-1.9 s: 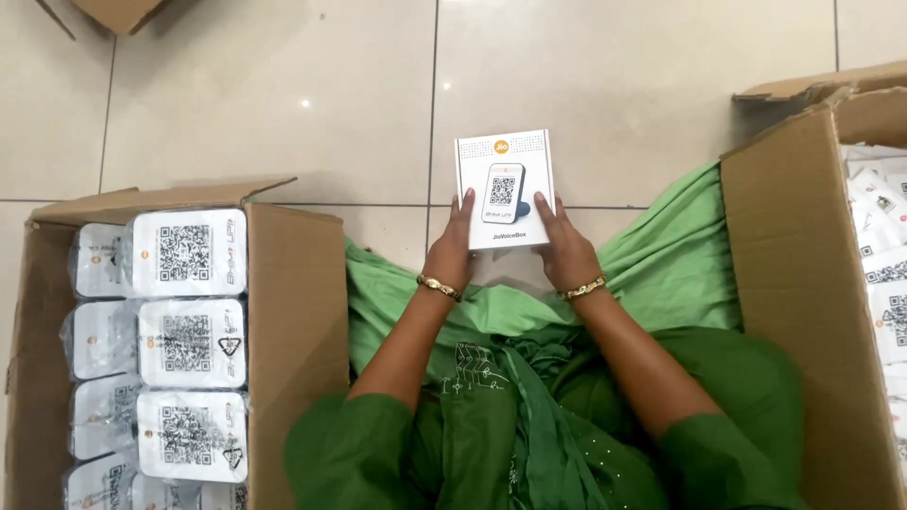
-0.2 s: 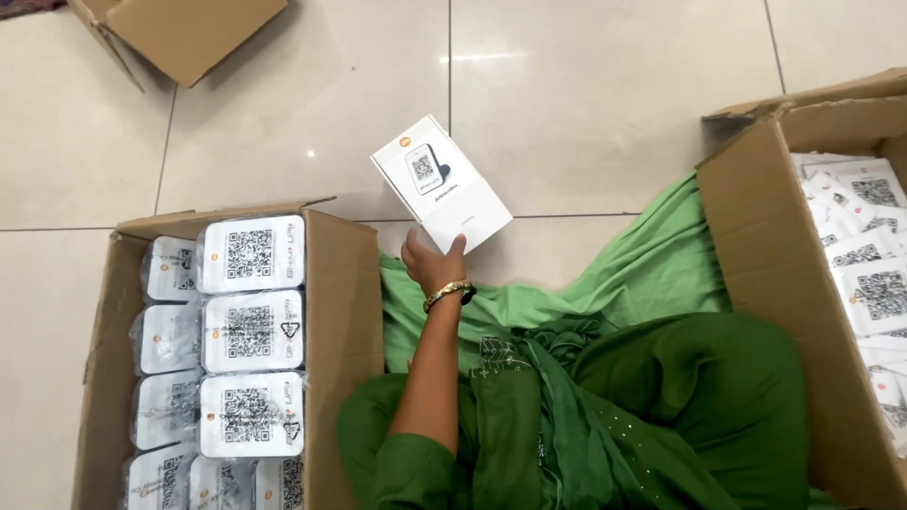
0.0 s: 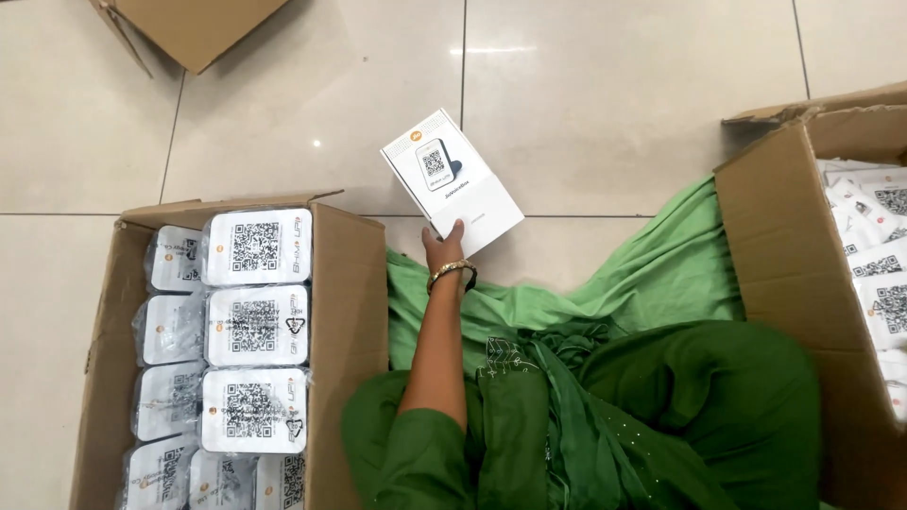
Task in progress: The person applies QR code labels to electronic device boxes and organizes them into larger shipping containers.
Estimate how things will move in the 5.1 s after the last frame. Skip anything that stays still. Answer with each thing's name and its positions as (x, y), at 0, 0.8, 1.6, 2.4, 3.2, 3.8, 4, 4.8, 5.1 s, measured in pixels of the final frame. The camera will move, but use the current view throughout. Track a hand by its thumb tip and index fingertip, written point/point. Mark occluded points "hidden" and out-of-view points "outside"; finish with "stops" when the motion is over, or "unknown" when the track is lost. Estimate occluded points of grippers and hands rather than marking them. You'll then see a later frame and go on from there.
white JioVoiceBox product box: (446, 177) (537, 229) (550, 212) (550, 212) (550, 237) (519, 217) stops
white QR code label card: hidden (536, 265) (586, 223) (856, 277) stops
plastic-wrapped white QR device: hidden hidden (557, 217) (557, 217) (544, 248) (395, 318) (226, 421) (218, 457) (218, 467)
left hand: (463, 222)/(425, 229) (507, 260)/(500, 237) (580, 235)/(554, 198) (551, 248)/(551, 221) (516, 304)/(493, 225) (371, 297)/(332, 259) (185, 420)/(166, 403) (222, 444)/(156, 445) (254, 438)/(208, 419)
right hand: (835, 258)/(842, 232) (594, 252)/(605, 245) (630, 233)/(642, 218) (652, 202)/(657, 182) (556, 222)/(581, 205) (391, 259)/(387, 214) (243, 396)/(221, 339) (287, 452)/(236, 423) (289, 462)/(236, 424)

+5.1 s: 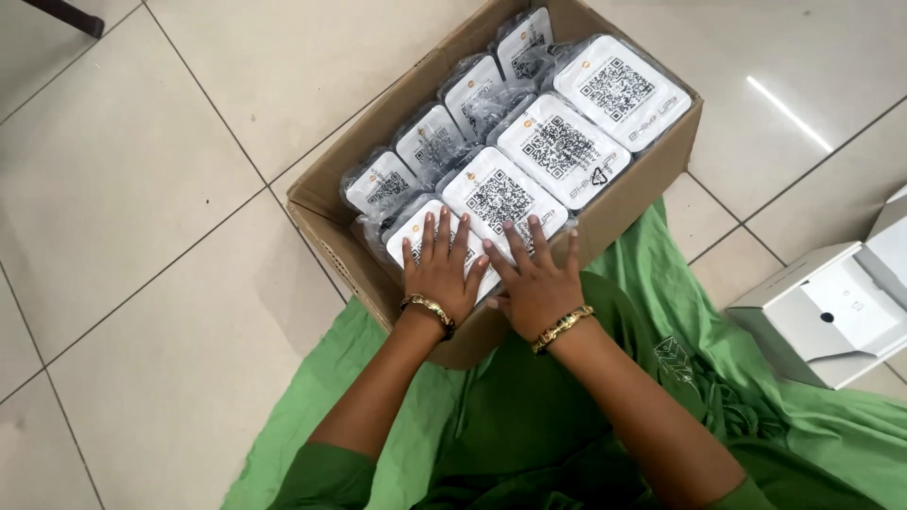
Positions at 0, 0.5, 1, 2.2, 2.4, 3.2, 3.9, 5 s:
white JioVoiceBox product box: (830, 312) (830, 312) (820, 327) (851, 340) (860, 341) (864, 348) (876, 356) (820, 326)
plastic-wrapped white QR device: (437, 252) (404, 259) stops
left hand: (484, 259)/(463, 214) (733, 253)/(724, 205) (844, 224)/(809, 226) (897, 259)/(868, 263) outside/(866, 263) (898, 276)/(854, 268) (881, 281)/(861, 270) (815, 306)/(827, 265)
right hand: (493, 299)/(487, 238) (901, 334)/outside outside outside outside outside outside (872, 461)/(870, 361)

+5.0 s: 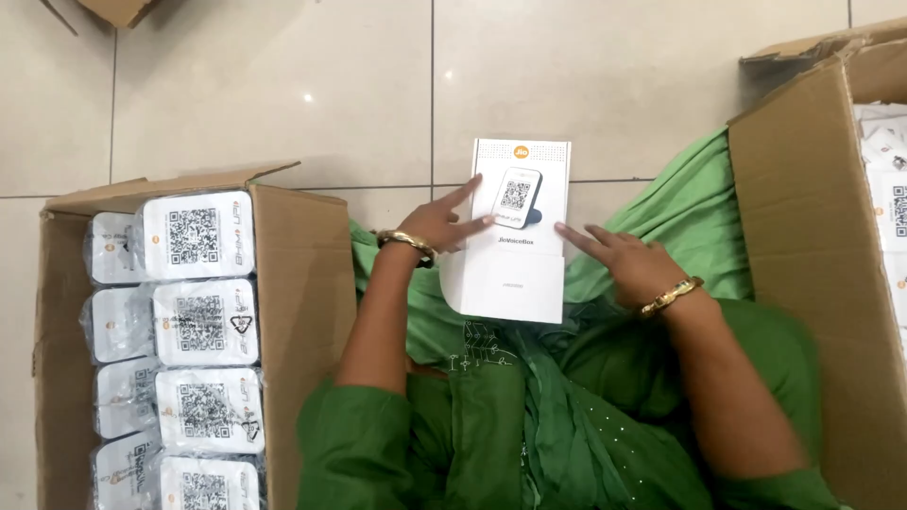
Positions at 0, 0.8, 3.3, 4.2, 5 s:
left hand: (493, 210)/(480, 168) (505, 276)/(489, 239) (519, 263)/(514, 217) (306, 259)/(244, 223) (266, 435)/(188, 432)
right hand: (625, 270)/(554, 213) (555, 278)/(564, 230) outside (546, 259)/(544, 243) (241, 347)/(223, 271)

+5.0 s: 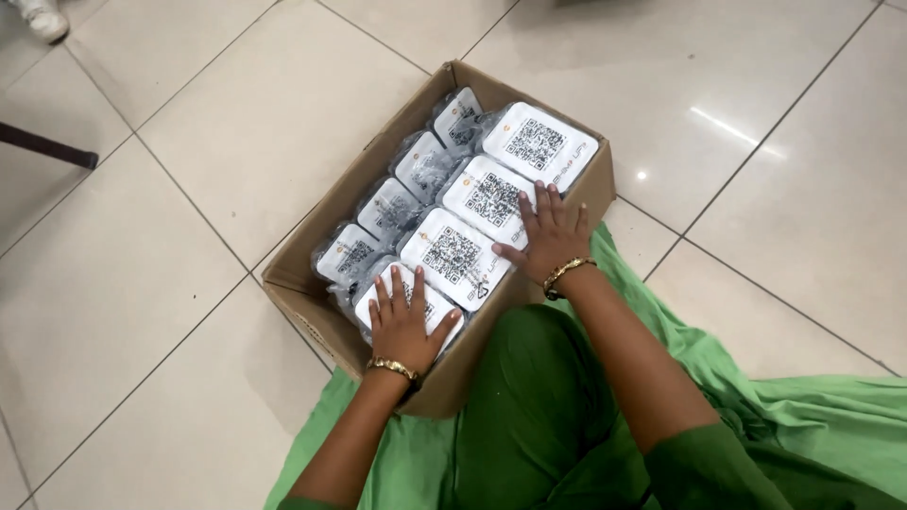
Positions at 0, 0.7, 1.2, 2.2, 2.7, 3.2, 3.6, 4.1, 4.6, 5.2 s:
left hand: (459, 314)/(417, 267) (458, 308)/(385, 265) (468, 310)/(411, 268) (538, 284)/(533, 228) (532, 278)/(534, 226) (532, 278)/(533, 228) (528, 279)/(526, 226) (517, 276)/(523, 230) (457, 296)/(419, 251) (438, 320)/(366, 300)
right hand: (497, 247)/(527, 192) (510, 243)/(542, 191) (507, 252)/(516, 204) (613, 317)/(636, 270) (606, 321)/(619, 289) (578, 291)/(585, 256) (543, 285)/(549, 239) (583, 328)/(591, 295) (515, 284)/(517, 241) (515, 281)/(520, 238)

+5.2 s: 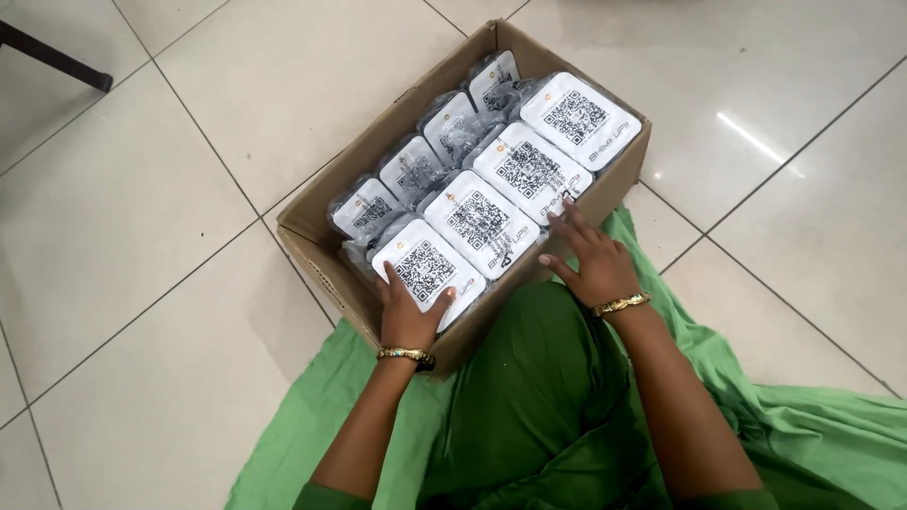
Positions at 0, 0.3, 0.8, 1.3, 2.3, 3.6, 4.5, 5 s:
plastic-wrapped white QR device: (425, 272) (423, 273) (424, 289) (850, 239) stops
white JioVoiceBox product box: hidden hidden hidden outside (837, 320) outside (869, 366) (843, 374)
left hand: (454, 292)/(378, 263) (453, 289)/(371, 257) (409, 287)/(399, 277) (670, 310)/(645, 251) (788, 345)/(751, 303) (802, 369)/(796, 322) (763, 395)/(763, 323) (757, 396)/(766, 319)
right hand: (542, 260)/(551, 216) (544, 258)/(553, 214) (542, 275)/(552, 234) (752, 339)/(764, 321) (834, 350)/(836, 375) (897, 432)/(892, 423) outside outside

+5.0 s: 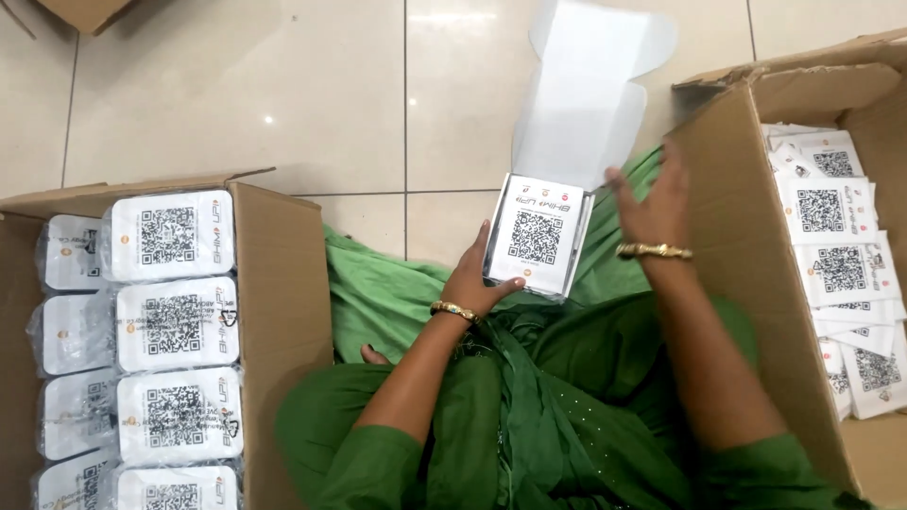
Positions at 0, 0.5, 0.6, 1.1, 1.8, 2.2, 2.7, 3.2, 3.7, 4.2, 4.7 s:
white JioVoiceBox product box: (543, 227) (551, 221) (551, 221) (551, 221) (544, 227) (540, 233) (534, 245) (539, 228) stops
white QR code label card: (537, 235) (651, 214) (764, 220) (815, 284) (822, 298) (822, 298) (822, 298) hidden hidden hidden hidden
plastic-wrapped white QR device: hidden (543, 231) (543, 231) (543, 231) (538, 238) (536, 243) (529, 255) (539, 255) (467, 247) (27, 276) (82, 227)
left hand: (524, 286)/(481, 222) (626, 268)/(603, 211) (709, 263)/(693, 200) (771, 284)/(796, 251) (513, 296)/(486, 231) (516, 295)/(486, 234) (507, 302)/(476, 235) (513, 302)/(479, 226) (443, 263)/(417, 206) outside/(1, 297) (56, 243)/(83, 247)
right hand: (603, 179)/(662, 149) (664, 229)/(685, 207) (771, 235)/(790, 215) (840, 309)/(882, 299) (539, 211)/(573, 192) (542, 207)/(582, 204) (534, 207)/(566, 207) (544, 221)/(565, 214) (461, 174)/(465, 153) (498, 270)/(495, 255) (542, 263)/(536, 255)

